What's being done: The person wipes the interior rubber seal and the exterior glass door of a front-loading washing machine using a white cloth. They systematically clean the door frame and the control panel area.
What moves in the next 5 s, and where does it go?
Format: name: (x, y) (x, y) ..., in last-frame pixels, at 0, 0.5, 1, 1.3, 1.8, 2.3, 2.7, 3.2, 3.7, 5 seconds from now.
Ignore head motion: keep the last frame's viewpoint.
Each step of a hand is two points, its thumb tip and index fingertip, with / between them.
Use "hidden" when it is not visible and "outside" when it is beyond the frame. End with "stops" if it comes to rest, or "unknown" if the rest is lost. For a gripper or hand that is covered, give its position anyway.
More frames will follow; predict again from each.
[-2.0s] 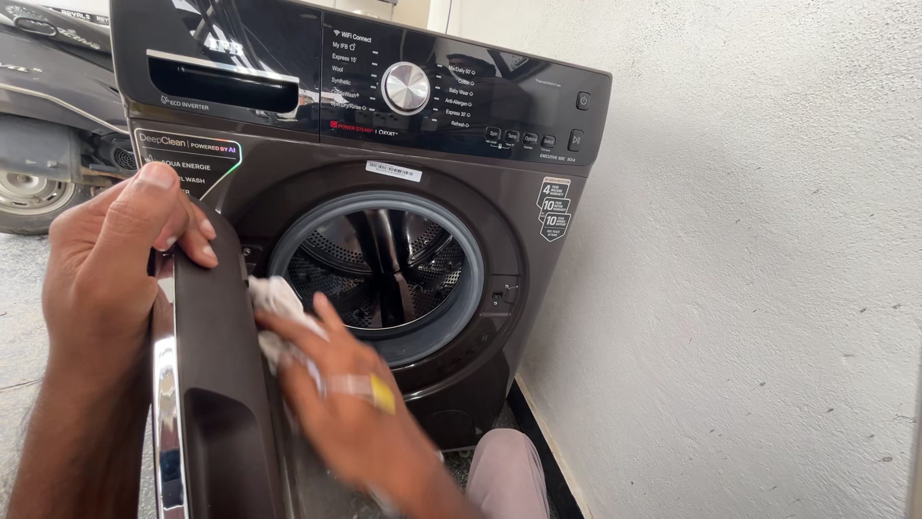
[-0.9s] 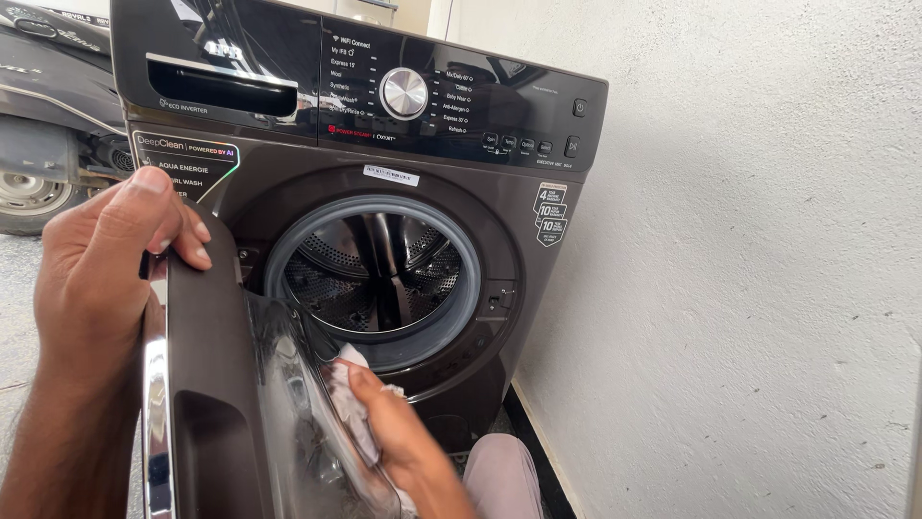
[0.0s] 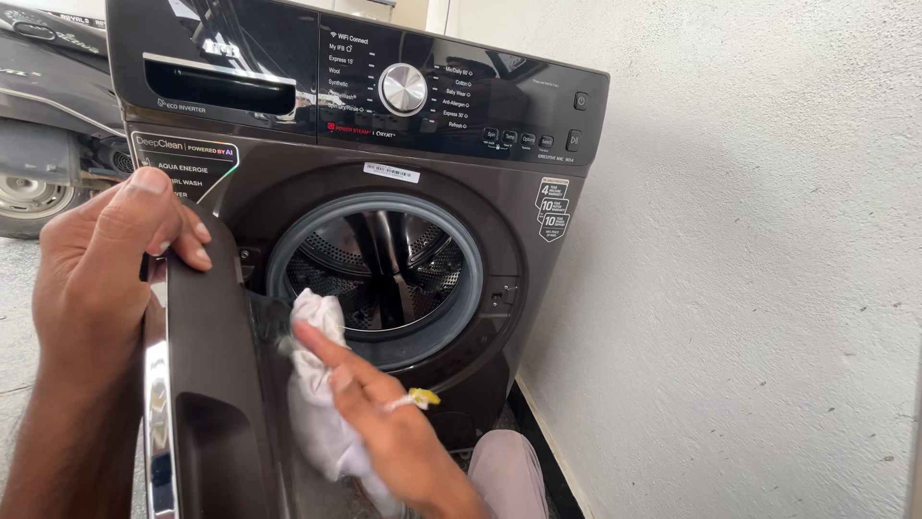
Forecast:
white cloth: (320, 389) (356, 384) (312, 373) (338, 363) (301, 379) (280, 297) (372, 417) (345, 386) (335, 366) (350, 373)
right hand: (337, 373)/(299, 334) (354, 378)/(352, 354) (294, 416)/(296, 345) (333, 378)/(322, 345) (294, 433)/(271, 389) (274, 315)/(268, 294) (347, 342)/(341, 339) (351, 366)/(327, 348) (330, 374)/(315, 346) (298, 289)/(290, 289)

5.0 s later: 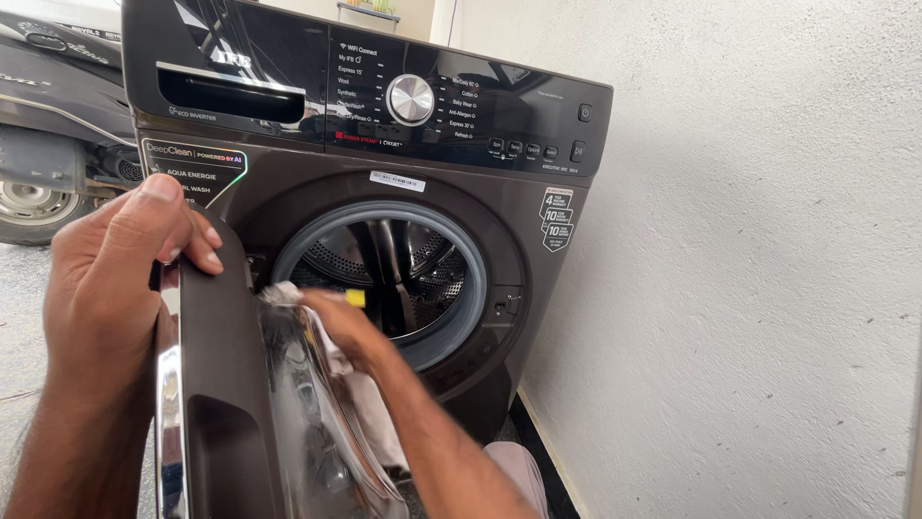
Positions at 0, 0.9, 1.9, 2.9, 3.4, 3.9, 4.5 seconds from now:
white cloth: (353, 382) (330, 351) (344, 373) (300, 367) (291, 370) (350, 385) (333, 351)
right hand: (303, 296)/(295, 296) (340, 385)/(326, 364) (345, 401)/(332, 377) (307, 394)/(291, 349) (288, 412)/(279, 369) (310, 305)/(299, 316) (343, 376)/(337, 364)

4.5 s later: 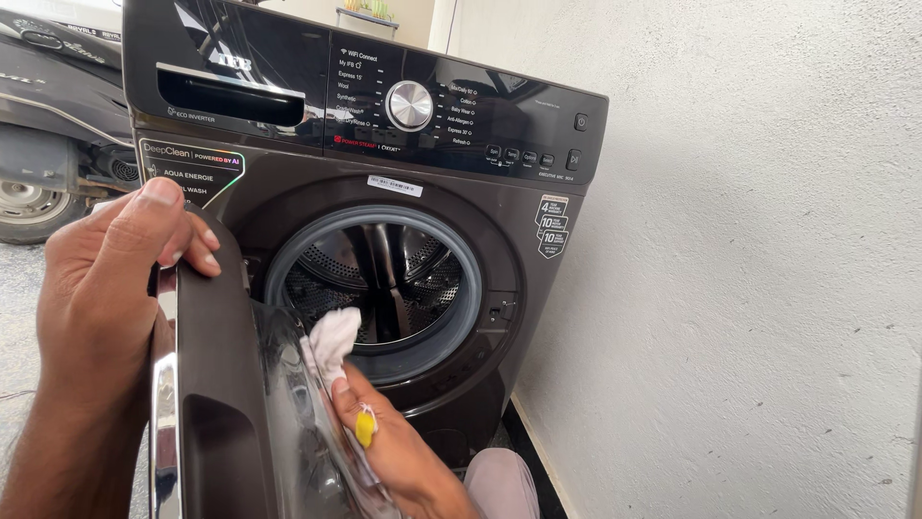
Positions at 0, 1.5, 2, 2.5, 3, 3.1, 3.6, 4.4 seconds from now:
white cloth: (331, 353) (597, 365) (650, 360) (505, 372) (463, 375) (445, 357) (401, 292) (439, 215)
round glass washing machine door: (249, 399) (344, 400) (385, 369) (368, 319) (364, 304) stops
left hand: (158, 188)/(183, 272) (341, 202)/(327, 254) (469, 309)/(442, 201) (401, 325)/(425, 248) (404, 311)/(405, 247) (439, 262)/(421, 235) (364, 234)/(423, 281) (331, 315)/(314, 239)
right hand: (341, 378)/(335, 366) (616, 346)/(601, 293) (655, 318)/(671, 282) (530, 315)/(528, 285) (474, 322)/(482, 293) (457, 302)/(470, 275) (402, 268)/(408, 245) (444, 248)/(438, 209)

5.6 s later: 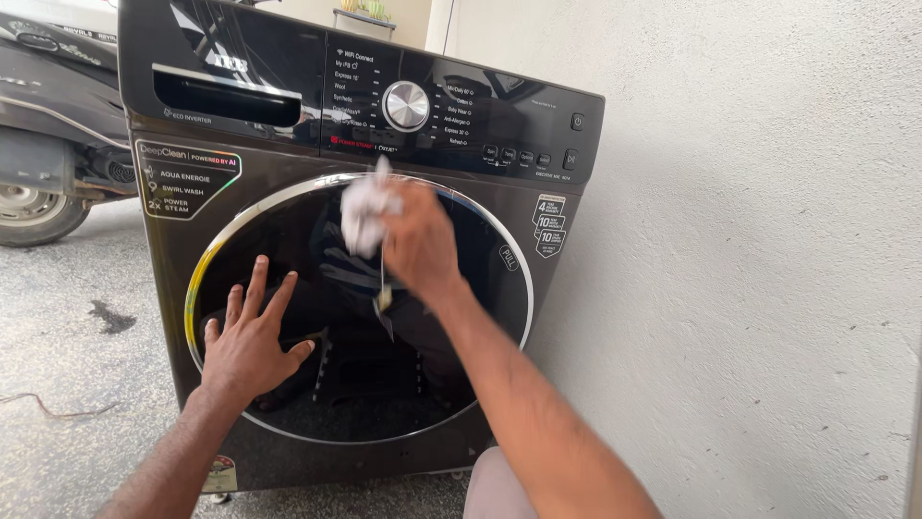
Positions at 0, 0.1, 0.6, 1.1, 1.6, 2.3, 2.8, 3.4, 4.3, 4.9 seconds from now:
white cloth: (367, 213) (382, 168) (314, 286) (300, 378) (416, 246) (510, 313) (502, 231) (454, 345) (415, 273) (355, 374)
left hand: (307, 347)/(292, 274) (304, 353)/(288, 281) (281, 321)/(232, 276) (255, 337)/(226, 280) (292, 312)/(245, 257) (279, 284)/(217, 213) (252, 267)/(210, 224) (254, 295)/(210, 223) stops
right hand: (392, 233)/(366, 217) (395, 200)/(386, 170) (336, 292)/(312, 298) (317, 393)/(305, 391) (432, 263)/(422, 248) (489, 335)/(512, 307) (481, 245)/(499, 229) (457, 313)/(472, 315) (407, 279)/(428, 269) (365, 385)/(354, 383)

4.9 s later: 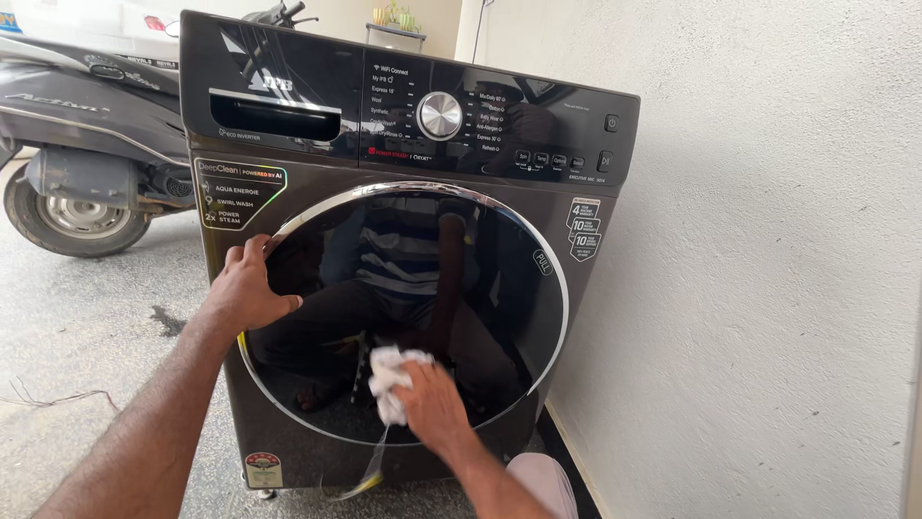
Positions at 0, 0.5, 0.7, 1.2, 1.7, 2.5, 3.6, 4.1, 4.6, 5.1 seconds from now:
white cloth: (392, 378) (344, 333) (345, 378) (336, 302) (479, 164) (559, 239) (579, 266) (567, 326) (554, 215) (561, 211)
left hand: (296, 305)/(257, 232) (288, 305)/(258, 232) (286, 309)/(260, 233) (274, 307)/(260, 234) (295, 302)/(258, 236) (377, 252)/(358, 184) stops
right hand: (402, 389)/(391, 387) (363, 350)/(339, 342) (360, 388)/(348, 384) (354, 321)/(335, 312) (463, 187)/(479, 163) (557, 240)/(573, 232) (588, 240)/(583, 237) (575, 317)/(580, 316) (552, 233)/(555, 225) (536, 214)/(544, 209)

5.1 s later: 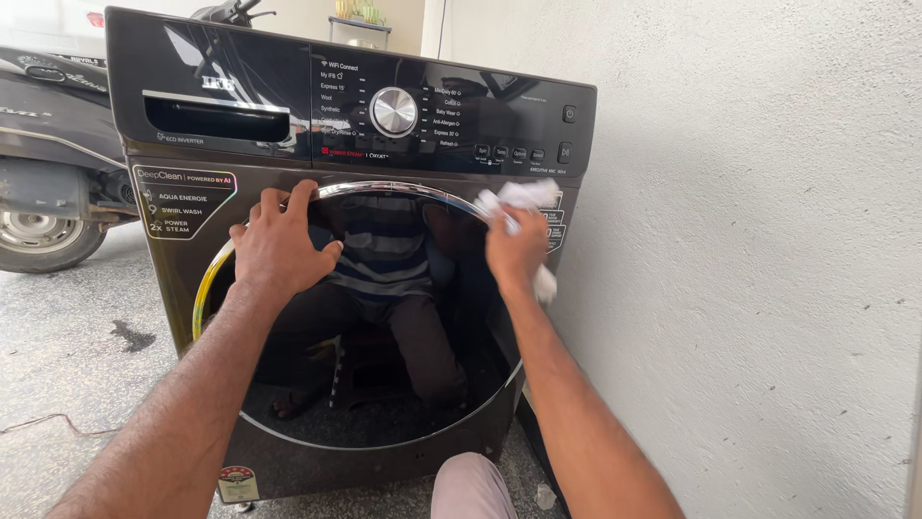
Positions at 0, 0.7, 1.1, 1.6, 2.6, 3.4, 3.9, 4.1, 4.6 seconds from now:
white cloth: (521, 205) (349, 155) (427, 170) (436, 169) (436, 169) (437, 171) (452, 185) (502, 208) (455, 159)
left hand: (334, 251)/(310, 185) (329, 251)/(304, 196) (331, 250)/(303, 193) (321, 260)/(299, 186) (337, 256)/(306, 187) (351, 226)/(308, 199) (355, 230)/(310, 206) (352, 227)/(309, 202) (349, 216)/(306, 193)
right hand: (497, 209)/(505, 204) (328, 203)/(339, 182) (386, 201)/(408, 186) (384, 207)/(418, 179) (384, 207)/(420, 184) (385, 207)/(419, 187) (409, 222)/(435, 202) (464, 231)/(489, 215) (408, 204)/(439, 168)

